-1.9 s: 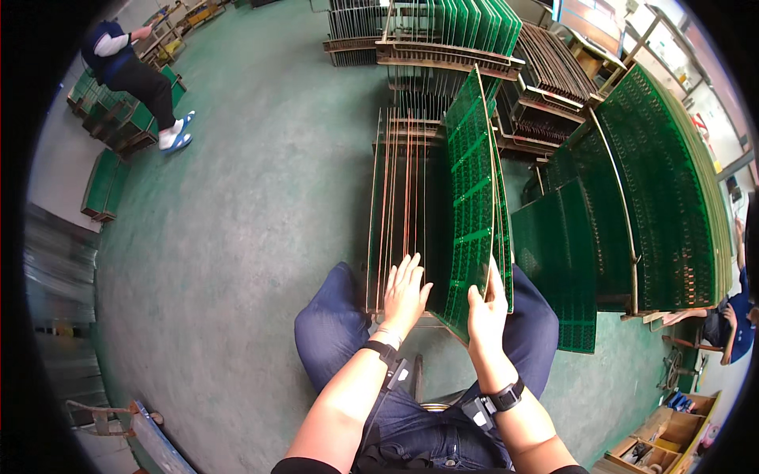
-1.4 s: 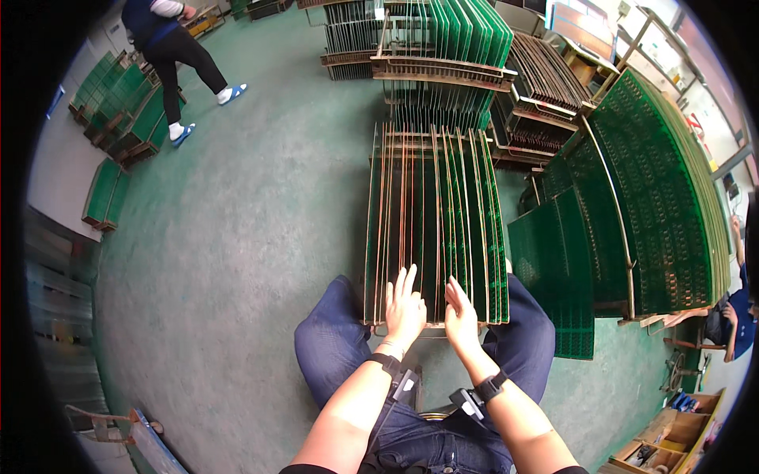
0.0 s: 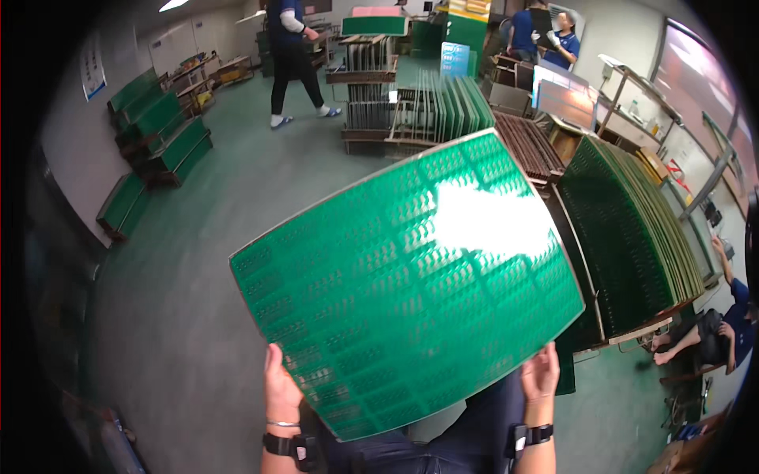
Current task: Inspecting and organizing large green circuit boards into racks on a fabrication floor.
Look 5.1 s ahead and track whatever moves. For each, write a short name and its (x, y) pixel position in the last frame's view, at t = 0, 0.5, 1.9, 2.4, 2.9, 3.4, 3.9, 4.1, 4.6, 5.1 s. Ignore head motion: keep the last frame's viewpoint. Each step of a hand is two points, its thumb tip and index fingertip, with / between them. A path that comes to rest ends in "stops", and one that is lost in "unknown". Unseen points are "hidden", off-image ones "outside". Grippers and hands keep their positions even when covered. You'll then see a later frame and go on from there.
large green circuit board: (409, 288) (412, 310) (431, 286) (443, 293) (492, 240) (560, 245) (565, 249) (559, 259) stops
left hand: (278, 342)/(291, 329) (234, 336)/(237, 328) (290, 346)/(286, 324) (279, 351)/(275, 327) (377, 349)/(386, 337) (311, 422)/(322, 396) (324, 369)/(335, 339) (327, 351)/(339, 317) (341, 308)/(355, 280) (394, 276)/(407, 259)
right hand: (541, 352)/(530, 341) (564, 331)/(565, 318) (571, 347)/(573, 326) (564, 355)/(562, 330) (545, 360)/(560, 335) (634, 348)/(643, 328) (615, 348)/(626, 326) (600, 356)/(611, 333) (601, 356)/(612, 333) (593, 356)/(601, 335)

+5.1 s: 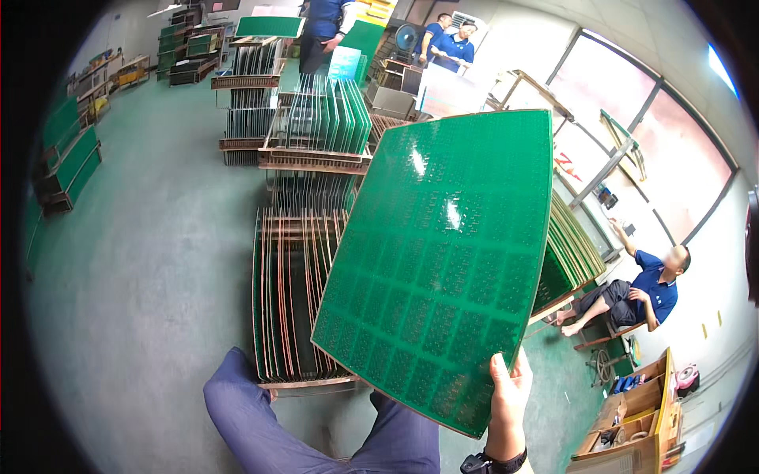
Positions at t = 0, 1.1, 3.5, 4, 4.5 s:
large green circuit board: (441, 263) (442, 283) (431, 280) (424, 272) (397, 275)
left hand: (227, 362)/(244, 328) (72, 286)/(121, 283) unknown
right hand: (496, 356)/(500, 334) (489, 369)/(494, 345) (482, 362)/(484, 341) (475, 358)/(478, 335) (462, 360)/(463, 338)

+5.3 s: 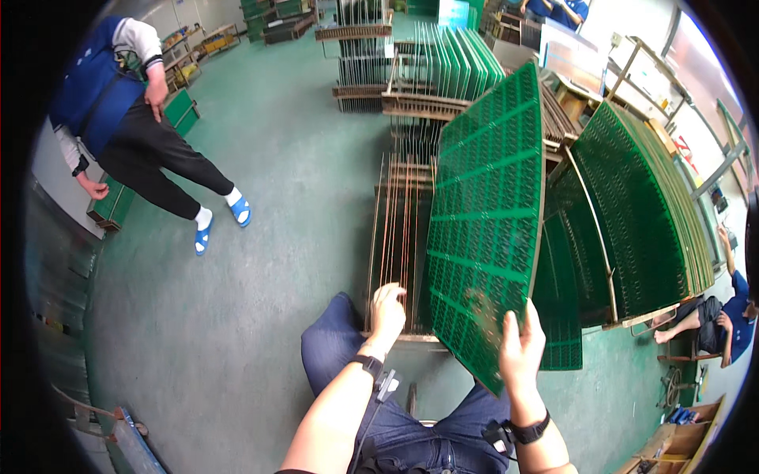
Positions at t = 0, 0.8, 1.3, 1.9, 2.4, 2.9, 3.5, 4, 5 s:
large green circuit board: (489, 225) (453, 226) (433, 229) hidden hidden hidden hidden hidden hidden
large green circuit board: hidden hidden hidden (385, 224) (385, 257) (415, 241) (415, 312) (425, 322) (516, 183)
left hand: (395, 300)/(404, 292) (415, 301)/(409, 281) (414, 307)/(408, 305) (354, 288)/(358, 270) (202, 319)/(236, 308) (263, 335)/(277, 316) (236, 337)/(240, 319) (243, 352)/(230, 319) (369, 325)/(370, 303)
right hand: (511, 314)/(520, 291) (459, 285)/(473, 252) (434, 302)/(436, 274) (466, 341)/(470, 317) (515, 313)/(502, 292) (554, 323)/(544, 305) (584, 313)/(581, 299) (636, 344)/(629, 323) (578, 377)/(561, 335)

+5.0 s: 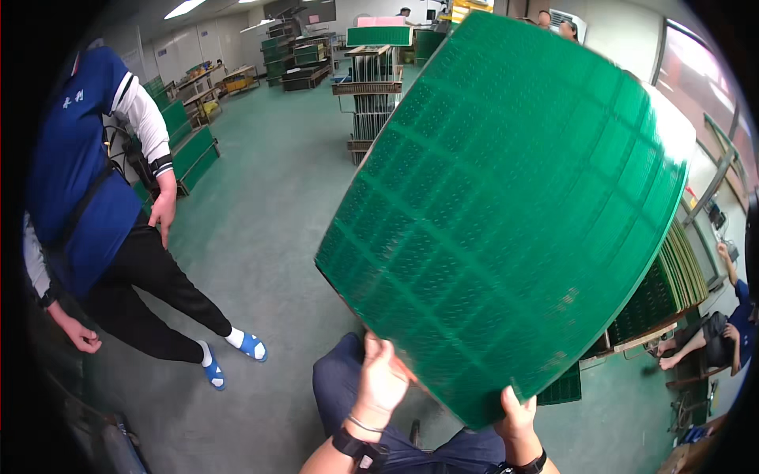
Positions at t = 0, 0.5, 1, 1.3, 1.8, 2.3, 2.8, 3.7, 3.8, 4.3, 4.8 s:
large green circuit board: (504, 219) (523, 242) (455, 274) (457, 274) (443, 266) (441, 279) hidden hidden hidden hidden hidden
large green circuit board: hidden hidden hidden hidden hidden hidden (418, 255) (427, 243) (428, 240) (448, 299) (440, 309)
left hand: (379, 339)/(381, 320) (390, 343)/(396, 340) (399, 324)/(405, 319) (417, 326)/(423, 316) (416, 329)/(414, 310) (418, 337)/(411, 336) (398, 304)/(398, 292) (268, 347)/(303, 323) (291, 348)/(313, 330) (255, 346)/(269, 339) (247, 348)/(258, 340)
right hand: (565, 375)/(547, 340) (537, 352)/(538, 340) (462, 342)/(467, 323) (456, 336)/(469, 307) (443, 320)/(450, 290) (461, 367)/(467, 343) (475, 385)/(481, 364) (497, 341)/(494, 318) (481, 358)/(476, 334) (576, 360)/(582, 327) (572, 364)/(571, 334)

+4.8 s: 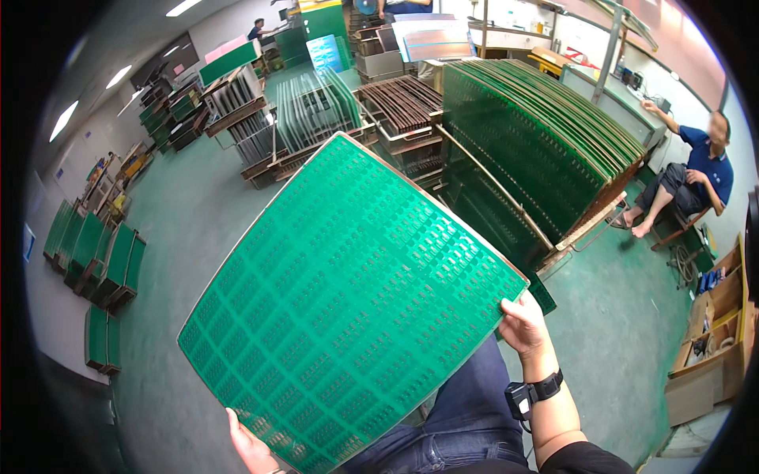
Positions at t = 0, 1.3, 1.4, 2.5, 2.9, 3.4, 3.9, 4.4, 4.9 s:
large green circuit board: (346, 306) (300, 283) (300, 274) (347, 265) (374, 276) (358, 218) (349, 257) (343, 256) (343, 264)
left hand: (226, 410)/(233, 399) (242, 378)/(259, 347) (249, 378)/(265, 348) (271, 384)/(282, 381) (289, 356)/(302, 354) (335, 335)/(337, 332) (357, 325)/(357, 314) (364, 329)/(350, 314) (362, 336)/(359, 336)
right hand: (505, 303)/(496, 269) (456, 281)/(441, 274) (449, 291)/(435, 278) (480, 317)/(468, 307) (512, 326)/(501, 305) (442, 296)/(435, 269) (386, 327)/(382, 297) (377, 307)/(370, 271) (370, 329)/(359, 302)

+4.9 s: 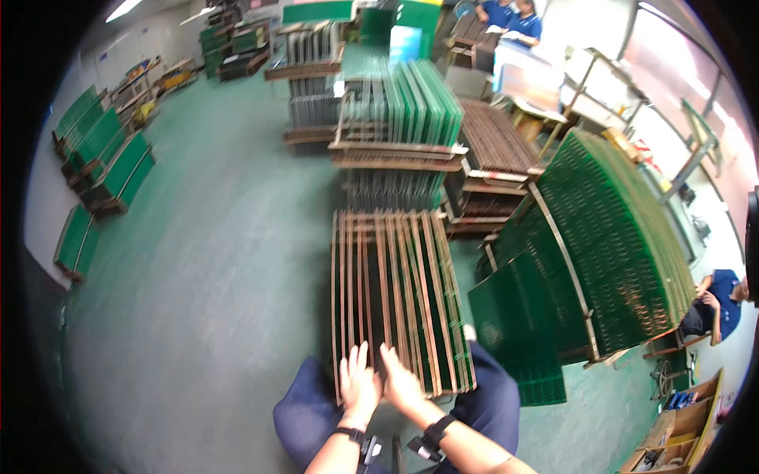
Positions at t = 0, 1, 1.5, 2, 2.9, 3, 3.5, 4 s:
large green circuit board: hidden (352, 336) (403, 283) (404, 348) (398, 378) (401, 376) (407, 383) (405, 383)
left hand: (376, 376)/(372, 374) (205, 454)/(225, 438) (281, 418)/(304, 399) (245, 428)/(255, 406) (236, 432)/(239, 414) (235, 431)/(238, 413) (223, 426)/(229, 412) (220, 427)/(225, 413)
right hand: (388, 374)/(388, 343) (477, 379)/(455, 364) (478, 390)/(468, 366) (583, 376)/(587, 350) (579, 399)/(583, 362) (577, 400)/(582, 363) (567, 413)/(573, 363) (565, 417)/(572, 367)

